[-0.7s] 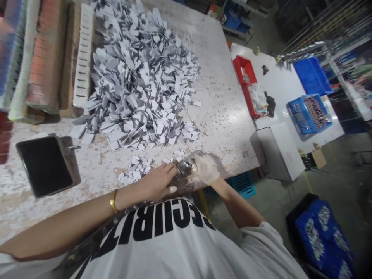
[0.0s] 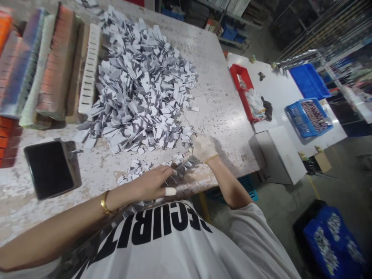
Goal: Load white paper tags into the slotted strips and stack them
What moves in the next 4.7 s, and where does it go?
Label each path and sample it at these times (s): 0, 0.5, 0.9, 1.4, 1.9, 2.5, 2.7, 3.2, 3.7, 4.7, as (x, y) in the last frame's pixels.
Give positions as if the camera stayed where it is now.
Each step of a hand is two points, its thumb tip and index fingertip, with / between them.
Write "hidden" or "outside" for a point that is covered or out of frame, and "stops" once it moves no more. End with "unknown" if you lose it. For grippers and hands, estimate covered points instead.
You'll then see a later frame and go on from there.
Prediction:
grey slotted strip loaded with pieces: (125, 213) (135, 208) (132, 210) (127, 212) (122, 214) (122, 214) (127, 211) (129, 210) (128, 211) (150, 207)
left hand: (173, 190)/(172, 179) (176, 164)/(171, 167) (187, 161)/(180, 159) (186, 169)/(177, 179) (193, 195)/(179, 203) (190, 184)/(181, 189) (177, 182)/(177, 174) (170, 185)/(176, 175) (169, 186)/(176, 176) (95, 255)/(95, 249)
right hand: (190, 147)/(192, 140) (204, 137)/(196, 142) (193, 158)/(190, 152) (196, 162)/(193, 164) (188, 185)/(187, 179) (197, 178)/(193, 179) (203, 163)/(204, 164) (198, 160)/(202, 162) (195, 158)/(198, 160) (200, 163)/(201, 158)

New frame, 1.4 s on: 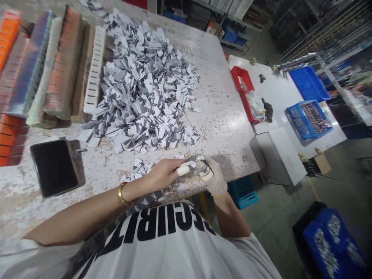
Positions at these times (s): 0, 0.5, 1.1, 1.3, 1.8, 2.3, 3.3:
grey slotted strip loaded with pieces: (133, 209) (128, 210) (128, 210) (131, 208) (133, 208) (132, 209) (153, 205)
left hand: (189, 169)/(180, 178) (196, 193)/(182, 201) (193, 183)/(184, 188) (180, 181)/(180, 174) (173, 184)/(178, 175) (171, 186)/(178, 176) (98, 253)/(98, 247)
right hand: (199, 161)/(196, 163) (191, 185)/(189, 178) (199, 178)/(195, 178) (205, 163)/(205, 164) (200, 160)/(204, 162) (197, 158)/(200, 160) (202, 164)/(203, 158)

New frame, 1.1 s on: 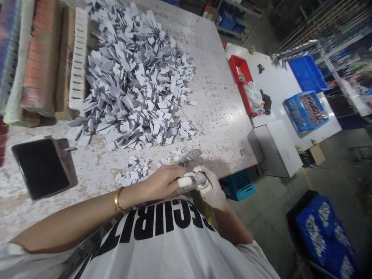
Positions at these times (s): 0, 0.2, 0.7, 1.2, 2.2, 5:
grey slotted strip loaded with pieces: (122, 212) (126, 209) (128, 208) (127, 209) (152, 200) hidden
left hand: (189, 180)/(180, 185) (177, 178)/(176, 171) (169, 181)/(174, 171) (168, 183)/(174, 173) (96, 253)/(95, 247) unknown
right hand: (196, 174)/(192, 174) (202, 159)/(202, 160) (197, 155)/(201, 157) (194, 154)/(197, 156) (199, 159)/(200, 154) unknown

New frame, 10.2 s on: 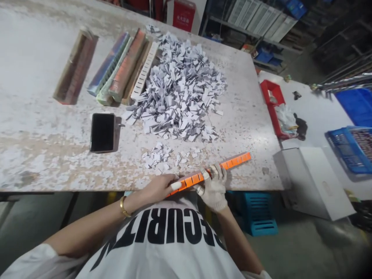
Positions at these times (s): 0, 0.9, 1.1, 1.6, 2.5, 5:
bright orange slotted strip: (209, 173) (208, 172) (208, 171) (209, 171) (208, 172) (186, 175)
small bunch of white paper scraps: (159, 157) (190, 154) (198, 155) (204, 156) (190, 143) hidden
left hand: (179, 184)/(176, 187) (188, 173)/(186, 152) (190, 168)/(196, 157) (199, 164)/(203, 161) (189, 150)/(191, 147) unknown
right hand: (196, 182)/(201, 170) (199, 179)/(198, 171) (198, 179)/(198, 169) (198, 180)/(198, 167) (197, 179)/(199, 169) (187, 172)/(189, 160)

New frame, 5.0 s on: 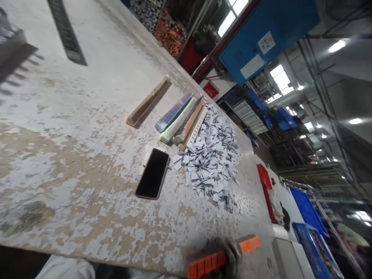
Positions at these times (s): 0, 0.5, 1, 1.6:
bright orange slotted strip: (227, 255) (231, 250) (239, 246) (241, 246)
white paper tag: hidden hidden outside (187, 151)
right hand: (220, 247)/(228, 232) (218, 256)/(227, 242) (223, 255)/(230, 237) (220, 257)/(227, 240)

